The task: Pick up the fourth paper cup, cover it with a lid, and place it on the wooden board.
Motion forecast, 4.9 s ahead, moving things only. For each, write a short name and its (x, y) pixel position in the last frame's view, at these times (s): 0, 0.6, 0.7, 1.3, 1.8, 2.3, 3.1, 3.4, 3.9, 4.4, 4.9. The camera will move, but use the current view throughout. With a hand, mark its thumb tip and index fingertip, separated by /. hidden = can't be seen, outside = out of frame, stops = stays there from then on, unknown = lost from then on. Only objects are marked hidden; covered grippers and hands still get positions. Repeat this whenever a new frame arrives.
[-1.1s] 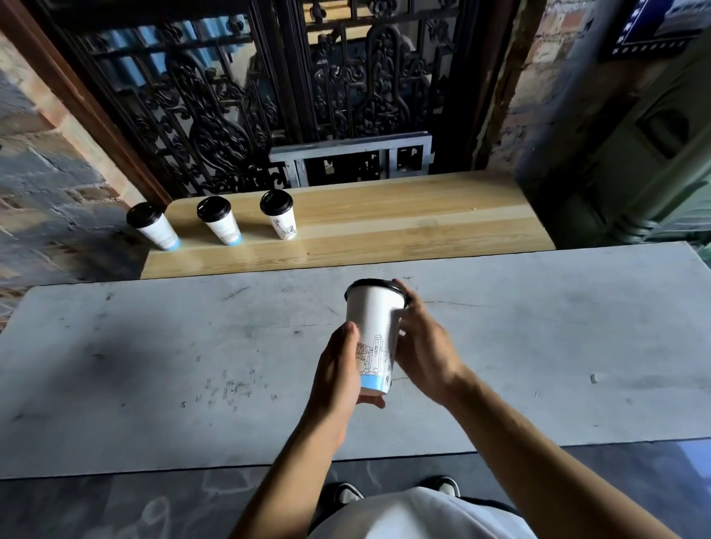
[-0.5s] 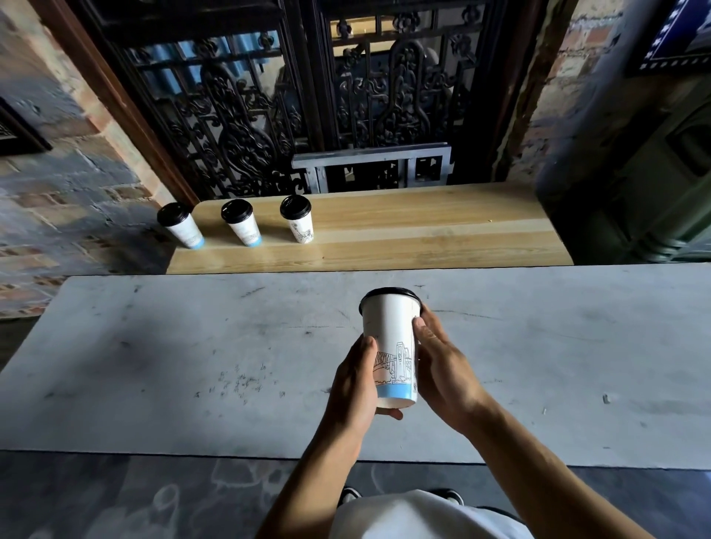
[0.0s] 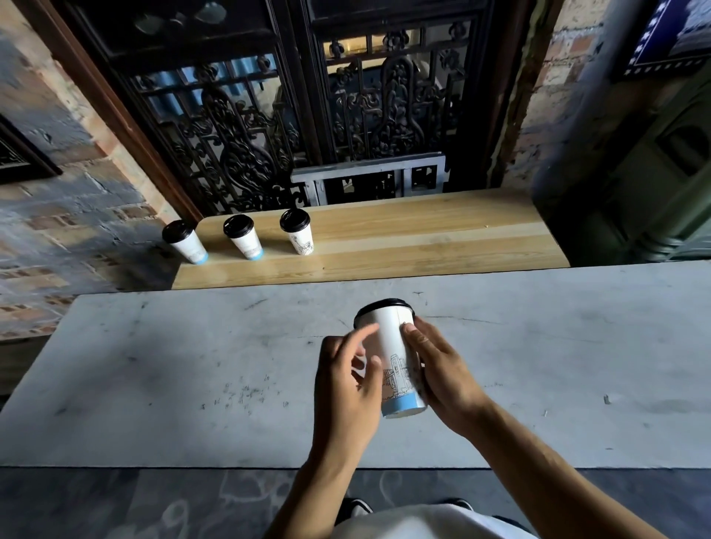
white paper cup with black lid: (392, 358) (388, 344) (387, 341) (393, 327) (393, 315) (390, 312) (390, 316) (391, 316) (393, 311) (396, 312) (408, 296)
left hand: (373, 354)/(377, 328) (367, 341)/(368, 328) (364, 340)/(366, 326) (365, 332)/(374, 320) (368, 327)/(367, 312) (366, 324)/(365, 303) (358, 337)/(371, 312) (376, 322)/(369, 316) (372, 325)/(367, 311) (373, 331)/(372, 313) (401, 324)/(387, 299)
right hand: (405, 327)/(394, 321) (419, 332)/(411, 296) (413, 330)/(412, 297) (405, 314)/(394, 299) (422, 312)/(413, 279) (406, 313)/(397, 295) (409, 323)/(402, 296) (421, 323)/(407, 292) (413, 326)/(412, 295) (422, 327)/(415, 299) (425, 317)/(414, 296)

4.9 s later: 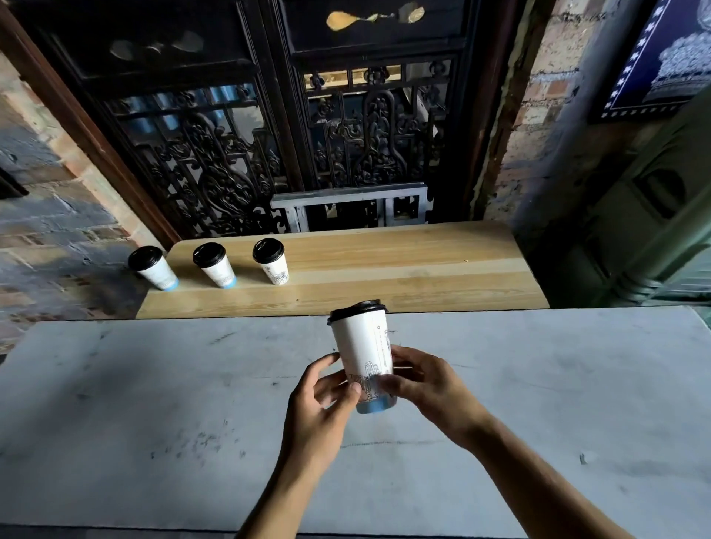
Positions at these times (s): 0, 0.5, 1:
white paper cup with black lid: (366, 355) (360, 316) (351, 257)
left hand: (356, 387)/(343, 358) (363, 339)/(350, 315) (346, 280)/(344, 263)
right hand: (381, 380)/(373, 354) (362, 339)/(368, 315) (353, 275)/(358, 260)

